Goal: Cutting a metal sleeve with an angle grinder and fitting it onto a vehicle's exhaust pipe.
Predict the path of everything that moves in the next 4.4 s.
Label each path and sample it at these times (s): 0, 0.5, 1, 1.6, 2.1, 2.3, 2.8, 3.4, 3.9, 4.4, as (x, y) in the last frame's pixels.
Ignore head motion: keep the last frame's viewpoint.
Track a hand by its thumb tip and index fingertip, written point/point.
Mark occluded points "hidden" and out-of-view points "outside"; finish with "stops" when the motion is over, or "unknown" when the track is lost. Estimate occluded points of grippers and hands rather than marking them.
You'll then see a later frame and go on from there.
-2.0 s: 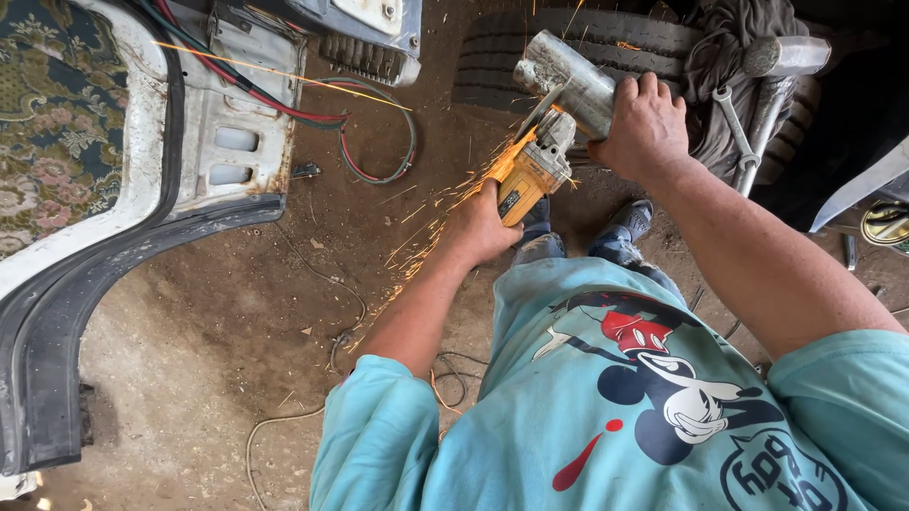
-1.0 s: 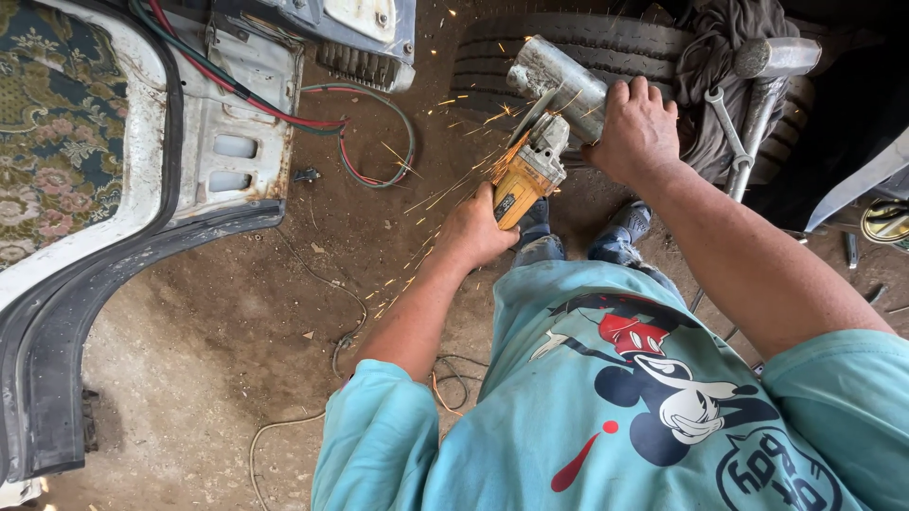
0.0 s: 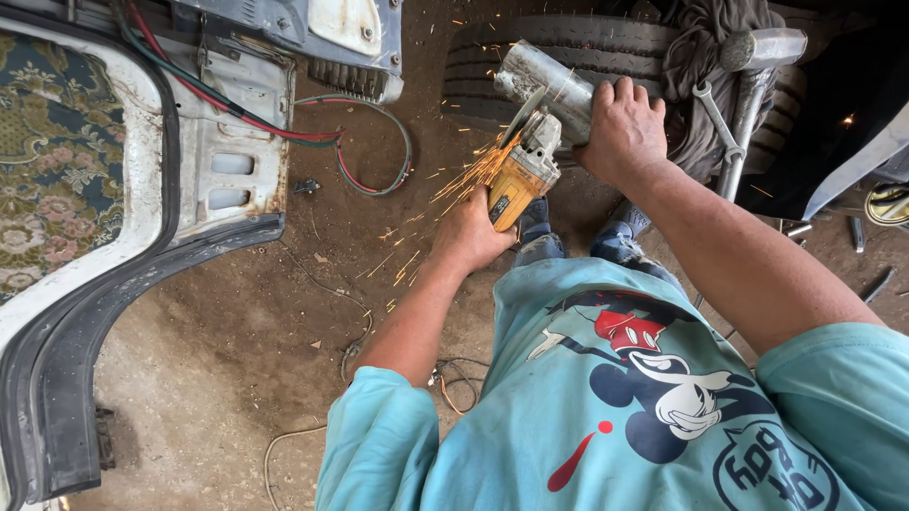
yellow angle grinder: (523, 175) (523, 176) (522, 176) (488, 205) (467, 221) (475, 219) (523, 212) (525, 209) (531, 208) (533, 206)
silver metal pipe sleeve: (552, 91) (553, 93) (553, 93) (551, 98) (548, 101) (569, 112) (581, 119) (581, 129) stops
left hand: (515, 232)/(488, 196) (514, 233)/(488, 196) (513, 233)/(486, 194) (495, 253)/(462, 224) (481, 265)/(448, 241) (481, 267)/(452, 244) (504, 262)/(483, 227) (505, 255)/(486, 218) (506, 255)/(491, 212) (508, 253)/(494, 212)
right hand: (578, 158)/(607, 89) (570, 160)/(609, 92) (580, 158)/(609, 93) (577, 158)/(610, 95) (568, 168)/(606, 103) (585, 178)/(622, 123) (577, 188)/(629, 141) (572, 199)/(627, 148) (581, 198)/(633, 156) (583, 200)/(632, 153)

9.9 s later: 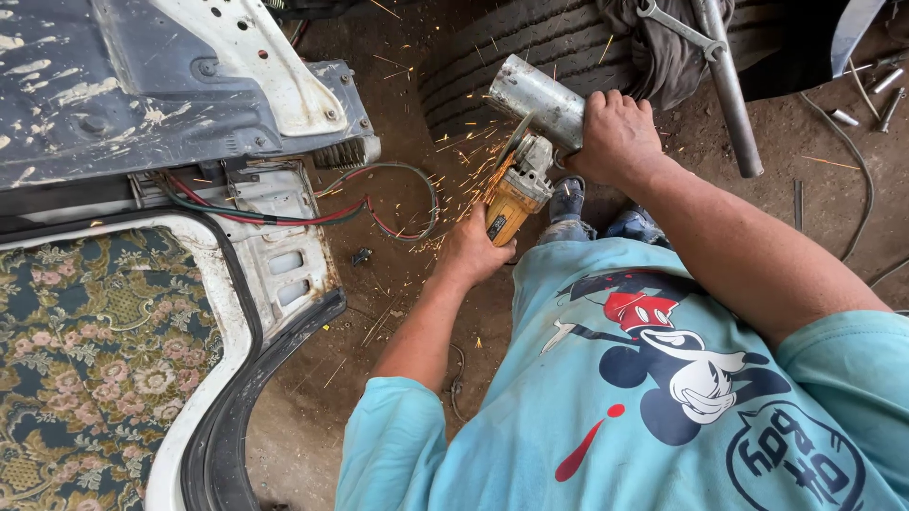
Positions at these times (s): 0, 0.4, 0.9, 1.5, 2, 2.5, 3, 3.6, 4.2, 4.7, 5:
yellow angle grinder: (518, 193) (522, 189) (520, 188) (523, 185) (503, 209) (507, 207) (526, 193) stops
left hand: (513, 244)/(485, 209) (516, 242)/(487, 204) (516, 240)/(489, 203) (519, 239)/(489, 200) (515, 254)/(484, 229) (509, 257)/(479, 233) (520, 244)/(493, 212) (519, 242)/(491, 202) stops
right hand: (568, 163)/(599, 108) (568, 168)/(600, 109) (560, 172)/(598, 109) (562, 169)/(597, 108) (566, 167)/(600, 123) (577, 162)/(612, 87) (578, 162)/(607, 99) stops

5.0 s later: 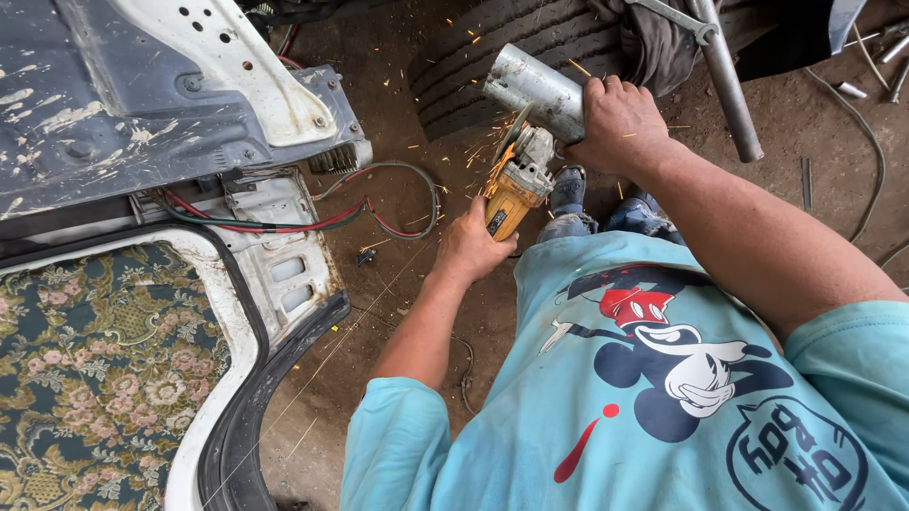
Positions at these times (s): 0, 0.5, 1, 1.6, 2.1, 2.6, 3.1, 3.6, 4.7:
yellow angle grinder: (520, 186) (520, 182) (521, 182) (519, 184) (504, 204) (518, 190) stops
left hand: (514, 237)/(484, 201) (516, 235)/(486, 200) (516, 236)/(486, 198) (515, 237)/(487, 204) (510, 252)/(480, 230) (515, 243)/(488, 215) (516, 238)/(487, 207) (517, 235)/(488, 199) (513, 237)/(481, 197)
right hand: (565, 158)/(598, 93) (563, 157)/(596, 92) (566, 157)/(596, 88) (568, 157)/(593, 92) (574, 144)/(596, 72) (571, 153)/(594, 75) (571, 153)/(592, 78) (568, 154)/(593, 75) (570, 152)/(592, 83)

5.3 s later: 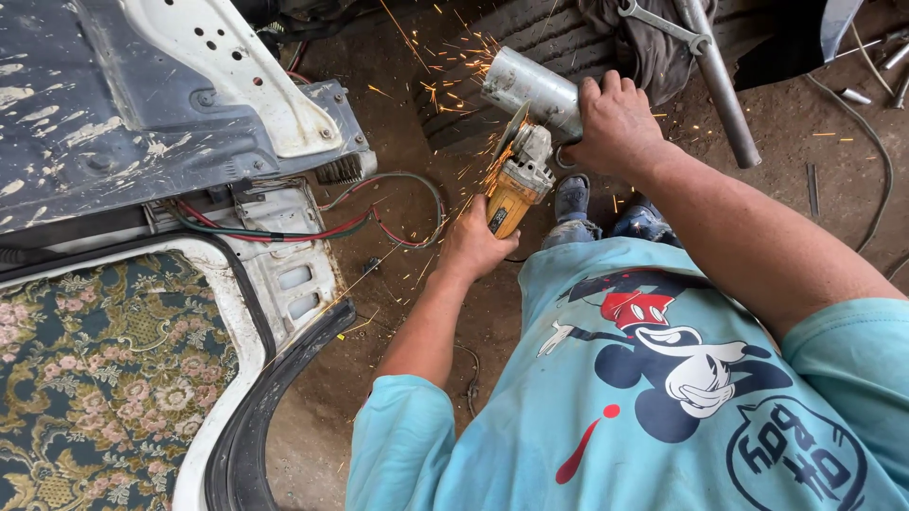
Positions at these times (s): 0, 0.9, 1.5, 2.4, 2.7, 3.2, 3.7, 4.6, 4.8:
yellow angle grinder: (520, 183) (511, 201) (520, 192) stops
left hand: (515, 236)/(488, 205) (516, 249)/(487, 225) (518, 242)/(490, 218) (516, 239)/(488, 201) stops

